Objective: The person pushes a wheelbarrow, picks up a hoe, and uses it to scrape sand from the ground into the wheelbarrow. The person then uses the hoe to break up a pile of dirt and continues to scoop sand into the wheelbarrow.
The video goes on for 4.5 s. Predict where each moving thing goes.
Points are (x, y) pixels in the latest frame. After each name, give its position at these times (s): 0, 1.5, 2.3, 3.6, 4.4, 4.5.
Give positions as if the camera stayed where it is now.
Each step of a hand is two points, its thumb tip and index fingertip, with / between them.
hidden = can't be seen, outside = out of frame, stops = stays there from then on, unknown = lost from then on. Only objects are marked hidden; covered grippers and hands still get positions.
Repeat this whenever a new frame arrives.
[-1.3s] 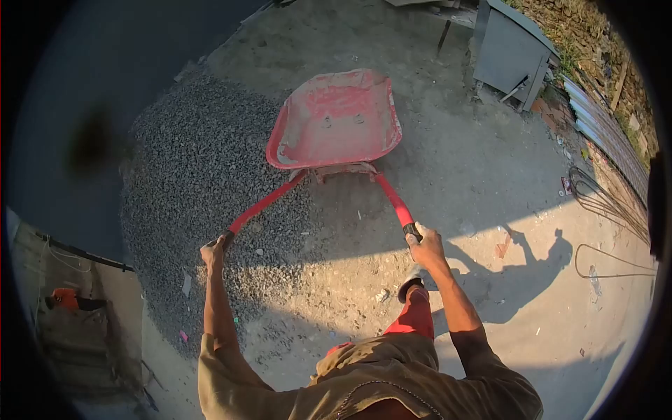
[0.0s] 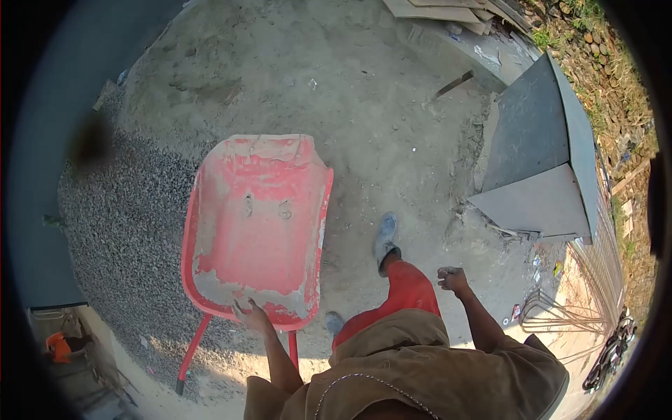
wooden-handled hoe: (452, 86) (428, 69) (358, 100) (342, 158) (327, 84) (325, 76)
left hand: (249, 299)/(232, 300) (412, 104)/(412, 110) (354, 109)/(354, 107) (342, 180)/(347, 182) (325, 86)/(329, 85) (320, 76)/(325, 75)
right hand: (439, 269)/(437, 270) (444, 81)/(448, 79) (377, 60)/(370, 60) (342, 130)/(338, 133) (310, 50)/(307, 53) (307, 39)/(304, 42)

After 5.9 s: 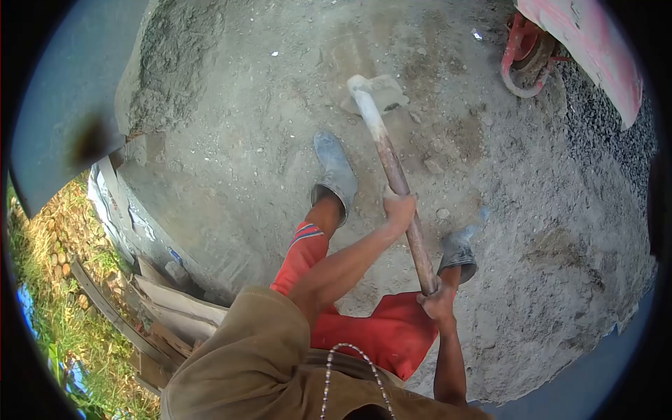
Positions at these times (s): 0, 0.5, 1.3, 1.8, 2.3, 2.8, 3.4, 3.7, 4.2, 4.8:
wooden-handled hoe: (395, 181) (351, 181) (284, 152) (435, 243) (493, 132) (489, 148) (454, 166) (447, 145) (495, 289) hidden
left hand: (408, 194)/(400, 189) (355, 165)/(346, 170) (277, 123)/(278, 128) (436, 232)/(427, 229) (506, 124)/(496, 112) (494, 128)/(479, 112) (461, 172)/(452, 155) (446, 130)/(436, 131) (483, 243)/(477, 246) unknown
right hand: (422, 295)/(429, 284) (400, 253)/(406, 242) (324, 209)/(329, 199) (482, 303)/(485, 293) (486, 218)/(488, 202) (468, 227)/(470, 227) (447, 280)/(452, 266) (447, 239)/(449, 228) (511, 363)/(510, 343) outside/(518, 407)

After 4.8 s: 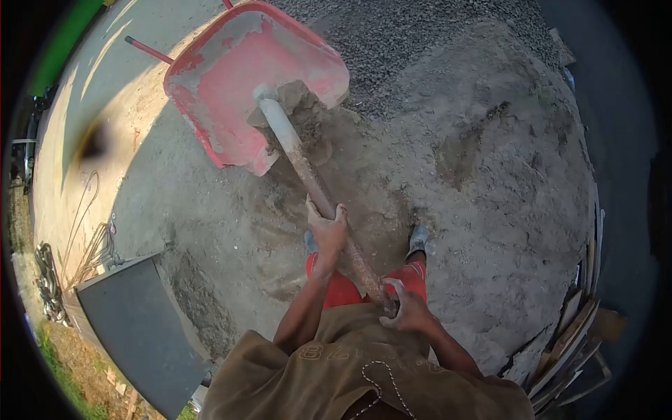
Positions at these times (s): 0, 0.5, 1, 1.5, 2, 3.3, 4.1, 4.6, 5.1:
wooden-handled hoe: (318, 197) (359, 63) (392, 244) (381, 249) (275, 132) (364, 238) (375, 254) (377, 265) (290, 178)
left hand: (339, 204)/(315, 192) (439, 81)/(412, 62) (391, 245)/(383, 243) (375, 230)/(373, 238) (330, 155)/(316, 148) (368, 221)/(361, 224) (379, 252)/(372, 253) (380, 241)/(376, 248) (316, 191)/(310, 187)
right hand: (384, 319)/(388, 281) (387, 202)/(394, 176) (395, 287)/(402, 288) (387, 295)/(384, 295) (345, 237)/(350, 215) (394, 349)/(383, 324) (382, 308)/(384, 306) (383, 284)/(378, 296) (338, 270)/(340, 256)

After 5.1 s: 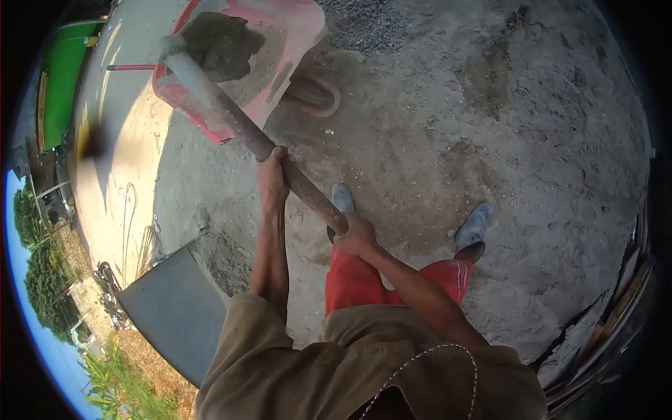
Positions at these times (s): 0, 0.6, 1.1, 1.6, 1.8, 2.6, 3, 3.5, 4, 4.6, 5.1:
wooden-handled hoe: (254, 139) (406, 253) (361, 270) (217, 133) (271, 99) (425, 276) (309, 224) (259, 191) (417, 279) (300, 223) (101, 124)
left hand: (281, 145)/(276, 143) (410, 251)/(407, 256) (371, 236)/(371, 244) (257, 147)/(252, 147) (312, 118)/(308, 117) (432, 260)/(427, 264) (331, 223)/(329, 225) (297, 201)/(296, 202) (422, 280)/(423, 281) (327, 232)/(324, 227) (158, 117)/(164, 120)
right hand: (340, 233)/(343, 216) (415, 311)/(420, 309) (349, 331)/(349, 335) (317, 244)/(321, 224) (348, 216)/(354, 194) (414, 307)/(412, 312) (361, 340)/(360, 325) (350, 264)/(350, 247) (419, 323)/(428, 323) (350, 348)/(366, 324) (258, 196)/(265, 156)

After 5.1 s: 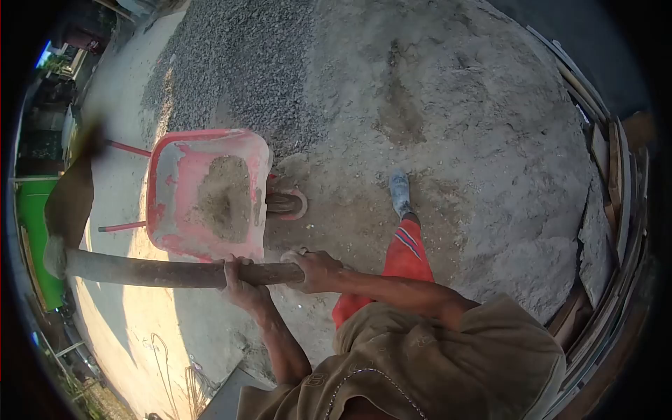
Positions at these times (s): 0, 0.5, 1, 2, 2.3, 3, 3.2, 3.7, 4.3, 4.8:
wooden-handled hoe: (178, 273) (440, 103) (505, 120) (139, 63) (403, 51) (455, 67) (389, 73) (136, 22) (492, 82) (439, 76)
left hand: (228, 259)/(230, 260) (413, 151)/(404, 149) (291, 277)/(293, 281) (69, 63)/(79, 62) (390, 70)/(384, 77) (361, 132)/(370, 137) (350, 91)/(363, 102) unknown
right hand: (296, 283)/(289, 259) (489, 117)/(487, 112) (506, 128)/(509, 128) (194, 73)/(187, 60) (452, 52)/(445, 45) (449, 74)/(449, 80) (421, 73)/(422, 76) (217, 56)/(208, 49) (511, 98)/(515, 98) (438, 79)/(442, 82)

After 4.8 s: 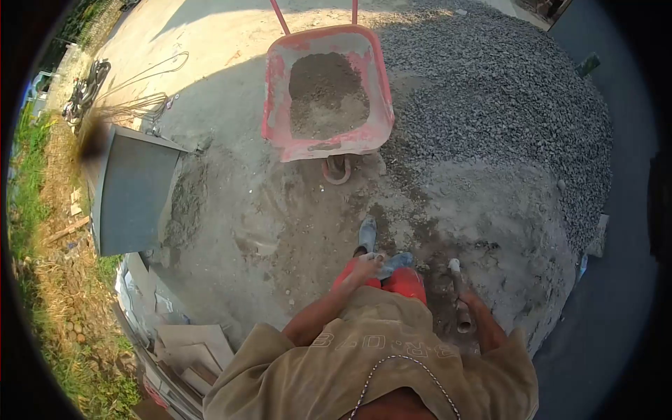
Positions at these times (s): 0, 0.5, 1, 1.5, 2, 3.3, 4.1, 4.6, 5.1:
wooden-handled hoe: (460, 294) (365, 106) (463, 278) (456, 337) (425, 229) (444, 315) (363, 109) (431, 331) (426, 351)
left hand: (380, 255)/(382, 258) (388, 113)/(392, 122) (349, 234)/(343, 230) (297, 261)/(296, 261) (430, 197)/(428, 207) (357, 232)/(355, 236) (369, 68)/(372, 75) (402, 237)/(393, 236) (371, 233)/(366, 236)
right hand: (456, 294)/(456, 297) (396, 203)/(406, 189) (461, 328)/(469, 323) (449, 344)/(450, 344) (435, 298)/(445, 281) (435, 320)/(436, 320) (383, 173)/(395, 156) (414, 360)/(421, 359) (423, 352)/(422, 353)

